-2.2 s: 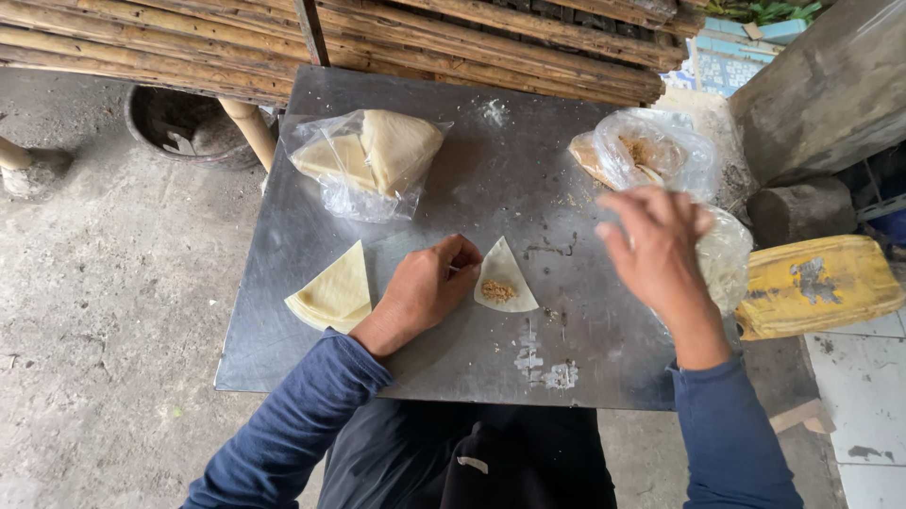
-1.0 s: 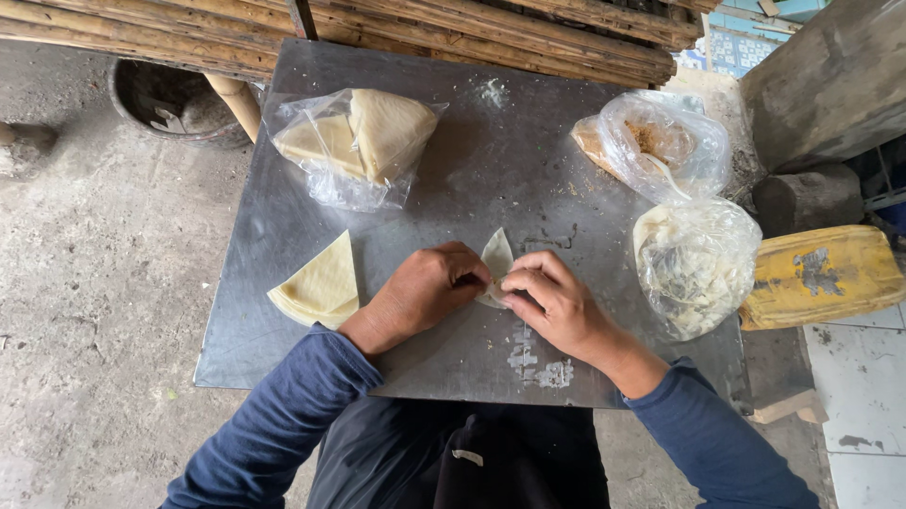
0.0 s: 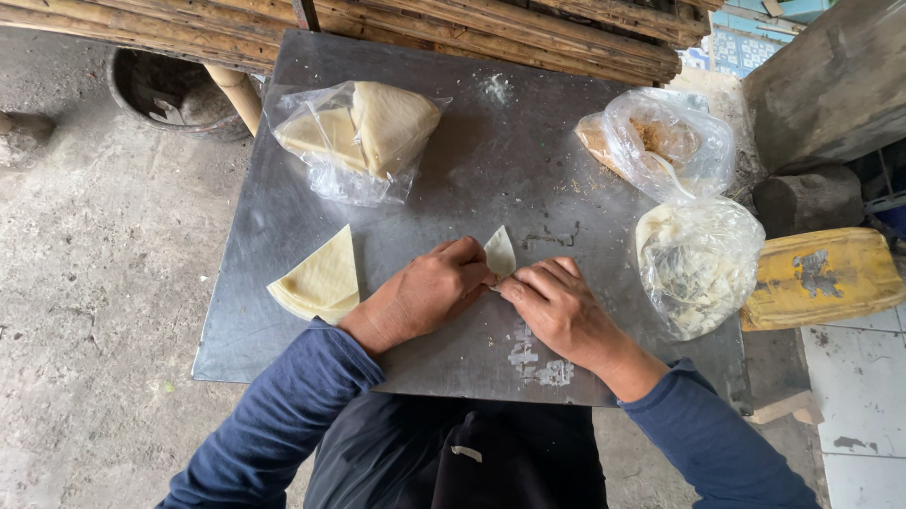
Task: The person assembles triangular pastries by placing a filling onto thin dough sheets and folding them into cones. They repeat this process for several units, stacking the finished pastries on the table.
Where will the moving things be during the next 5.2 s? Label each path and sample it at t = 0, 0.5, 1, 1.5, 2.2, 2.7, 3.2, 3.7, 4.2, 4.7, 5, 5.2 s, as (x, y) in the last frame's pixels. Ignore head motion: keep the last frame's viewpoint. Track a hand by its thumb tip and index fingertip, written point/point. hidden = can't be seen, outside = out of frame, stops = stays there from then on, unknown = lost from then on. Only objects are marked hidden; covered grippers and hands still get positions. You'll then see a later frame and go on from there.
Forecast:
dough wrapper with brown filling: (498, 263) (502, 269) (498, 261) (498, 258) (500, 255) (500, 247) (491, 224) (492, 228) (489, 288) hidden hidden hidden
left hand: (488, 299)/(492, 278) (491, 275)/(485, 261) (490, 286)/(486, 270) (493, 268)/(484, 261) (488, 263)/(484, 250) (489, 262)/(489, 248) (469, 239)/(481, 206) (299, 277)/(282, 256) (292, 287)/(282, 273) (315, 326)/(311, 292) (302, 300)/(273, 281) (313, 303)/(281, 289)
right hand: (511, 294)/(504, 284) (512, 282)/(510, 273) (501, 288)/(505, 277) (501, 281)/(504, 269) (507, 271)/(509, 264) (508, 262)/(506, 249) (494, 250)/(504, 207) (495, 257)/(503, 215) (498, 306)/(497, 286) (460, 376)/(468, 360) (401, 505)/(388, 473) (352, 412)/(341, 385)

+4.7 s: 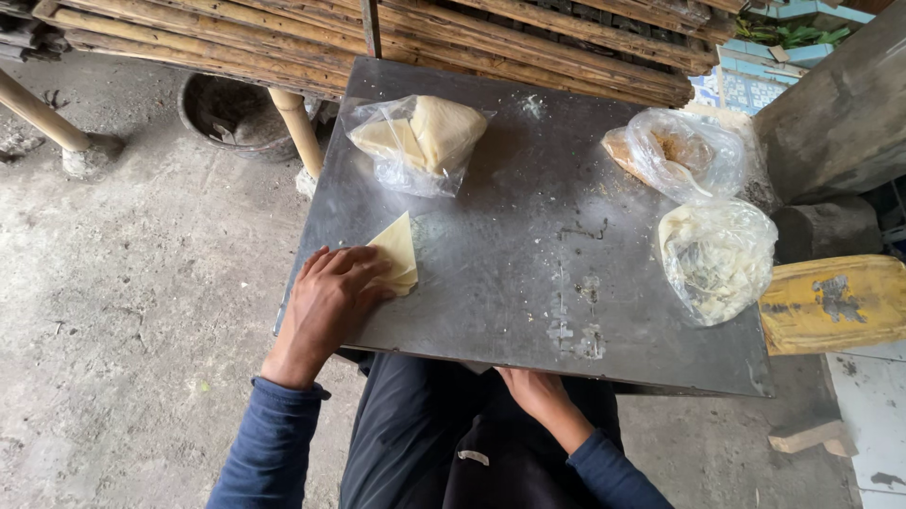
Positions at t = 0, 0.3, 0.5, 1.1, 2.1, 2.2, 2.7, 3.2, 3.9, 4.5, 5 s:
small stack of triangular dough sheets: (395, 256) (395, 256) (395, 256) (410, 250) (516, 194) (516, 193) (502, 199) (503, 195) (508, 207) (507, 200) (503, 208)
thin triangular dough sheet: hidden hidden hidden hidden (558, 140) (564, 127) (533, 117) (529, 128) (528, 133) (528, 133) hidden
thin triangular dough sheet: hidden hidden hidden hidden hidden hidden hidden hidden hidden (565, 101) (530, 132)
left hand: (387, 292)/(385, 264) (376, 271)/(351, 255) (383, 275)/(357, 263) (405, 242)/(386, 240) (501, 192)/(492, 182) (501, 192)/(493, 184) (496, 184)/(490, 179) (496, 184)/(493, 181) (502, 187)/(500, 192) stops
right hand: (496, 363)/(503, 350) (458, 445)/(447, 417) (422, 358)/(414, 334) (433, 270)/(428, 244) (578, 132)/(577, 127) (587, 110)/(588, 104) (539, 131)/(538, 126) (531, 148)/(531, 129) (522, 189)/(516, 184) (590, 80)/(588, 73) (539, 149)/(534, 137)

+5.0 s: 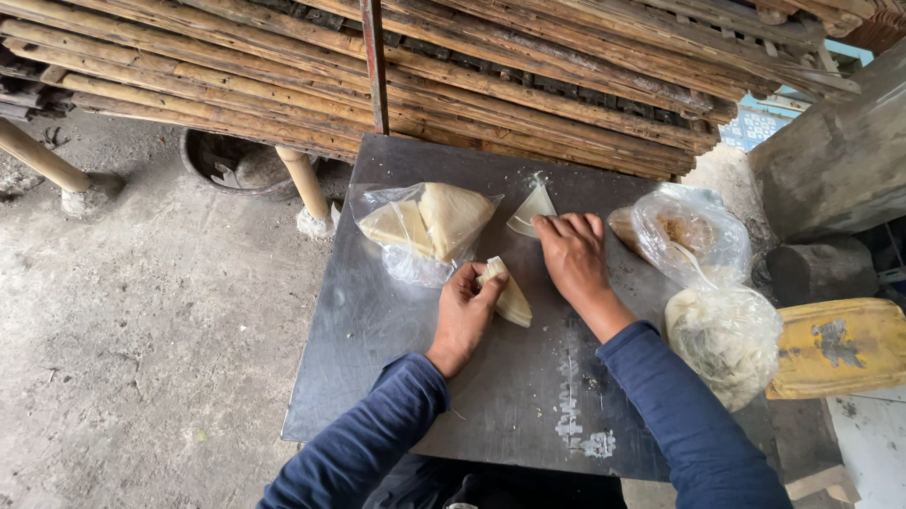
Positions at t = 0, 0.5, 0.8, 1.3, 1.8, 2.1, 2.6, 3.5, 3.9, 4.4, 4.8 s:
thin triangular dough sheet: hidden hidden hidden hidden (582, 191) (524, 220) (524, 226) (529, 240) (529, 240) (529, 240) hidden
thin triangular dough sheet: hidden hidden hidden hidden hidden hidden hidden hidden hidden (552, 196) (524, 235)
right hand: (542, 232)/(536, 219) (536, 247)/(527, 230) (544, 238)/(539, 222) (525, 278)/(516, 264) (591, 181)/(586, 178) (535, 236)/(527, 221) (528, 257)/(518, 240) (522, 297)/(520, 270) (529, 281)/(521, 275) (562, 202)/(559, 195) (526, 260)/(521, 246)

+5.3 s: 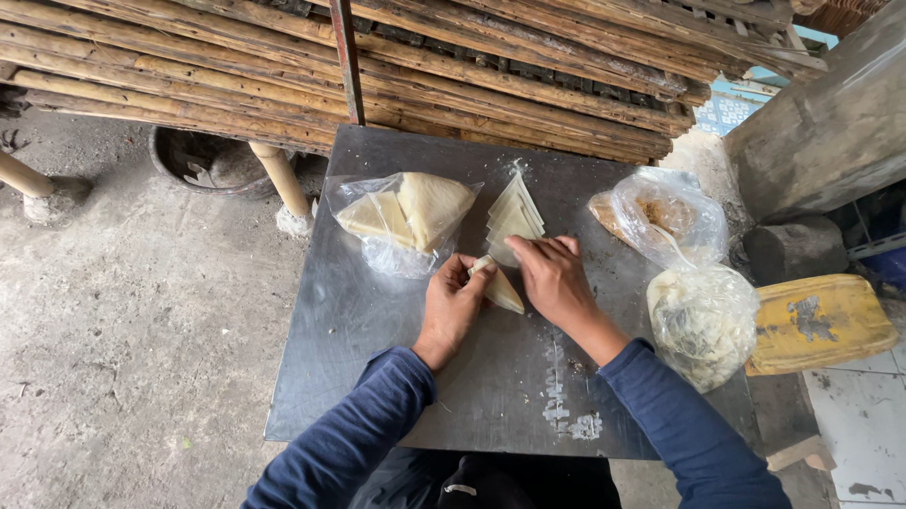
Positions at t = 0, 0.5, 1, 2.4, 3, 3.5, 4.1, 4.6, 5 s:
small stack of triangular dough sheets: (500, 286) (507, 274) (508, 283) (500, 287) (514, 284) (512, 290) (513, 292) (511, 294) (522, 327)
thin triangular dough sheet: hidden hidden hidden hidden hidden hidden hidden (570, 238) (537, 241)
left hand: (489, 264)/(486, 272) (500, 272)/(503, 267) (498, 268)/(496, 273) (488, 266)/(486, 274) (502, 274)/(506, 272) (504, 273)/(505, 276) (508, 279)/(505, 281) (509, 287)/(507, 290) (525, 323)/(522, 323)
right hand: (519, 254)/(510, 239) (518, 274)/(512, 255) (520, 270)/(510, 262) (522, 273)/(509, 256) (522, 279)/(516, 261) (519, 282)/(517, 276) (526, 270)/(519, 274) (586, 223)/(583, 217) (541, 235)/(540, 225)

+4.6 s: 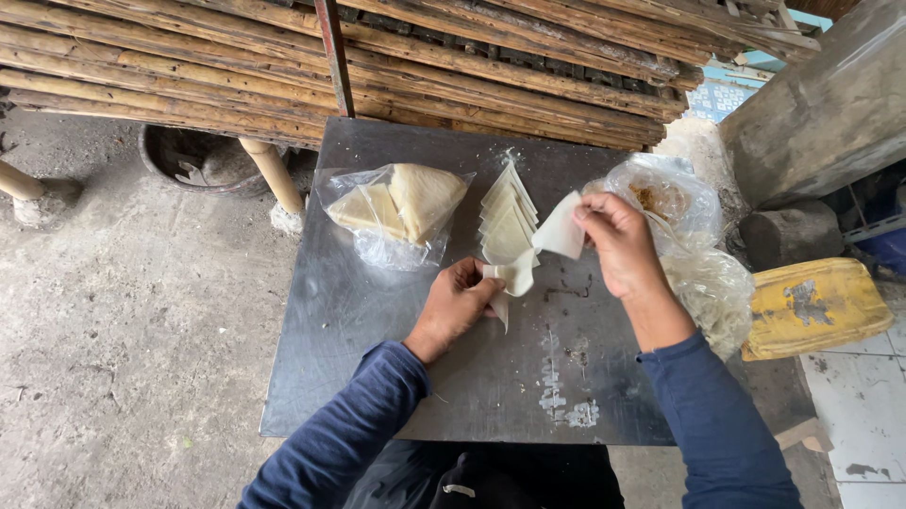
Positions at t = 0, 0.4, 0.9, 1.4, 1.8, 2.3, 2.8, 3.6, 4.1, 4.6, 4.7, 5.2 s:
small stack of triangular dough sheets: (503, 287) (514, 319) (506, 345) (519, 347) (521, 315) (480, 275) (471, 266) hidden hidden hidden hidden hidden
thin triangular dough sheet: (561, 229) (527, 232) (504, 245) (508, 259) (508, 259) (508, 259) hidden hidden hidden hidden hidden hidden
thin triangular dough sheet: hidden hidden hidden hidden hidden (572, 231) (513, 261) (515, 275) (515, 275) hidden hidden hidden
thin triangular dough sheet: hidden hidden hidden hidden hidden hidden hidden (493, 267) (553, 220) (504, 273) (504, 274) (508, 283)
left hand: (500, 280)/(499, 283) (517, 315)/(514, 316) (517, 336)/(514, 337) (524, 334)/(520, 333) (522, 301)/(517, 300) (474, 248)/(472, 259) (462, 244)/(455, 256) (464, 248)/(488, 263) (467, 240)/(479, 261) (486, 259)/(479, 263) (490, 268)/(486, 262) (494, 282)/(492, 256)
right hand: (578, 214)/(574, 208) (532, 227)/(530, 216) (507, 279)/(495, 258) (520, 263)/(506, 241) (520, 335)/(525, 300) (571, 227)/(570, 222) (510, 291)/(503, 275) (498, 286)/(504, 256) (574, 228)/(570, 222) (512, 297)/(508, 282) (511, 301)/(509, 284) (505, 319)/(508, 295)

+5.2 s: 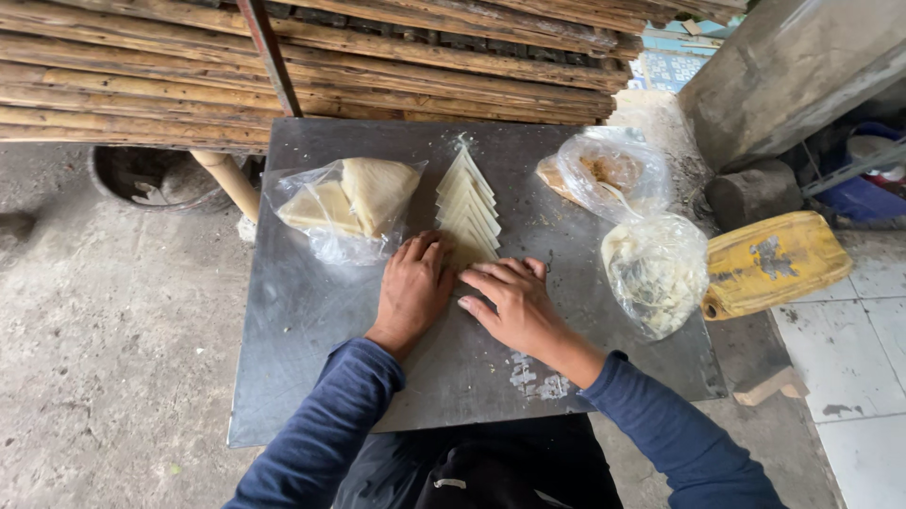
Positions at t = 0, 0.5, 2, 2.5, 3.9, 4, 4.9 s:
clear plastic bag of white paste: (655, 273) (649, 270) (617, 268) (611, 265) (636, 274) stops
right hand: (465, 300)/(466, 276) (684, 292)/(666, 267) (653, 255)/(660, 232) (644, 242)/(643, 234) (685, 251)/(667, 229) (690, 258)/(671, 242) (649, 302)/(622, 288)

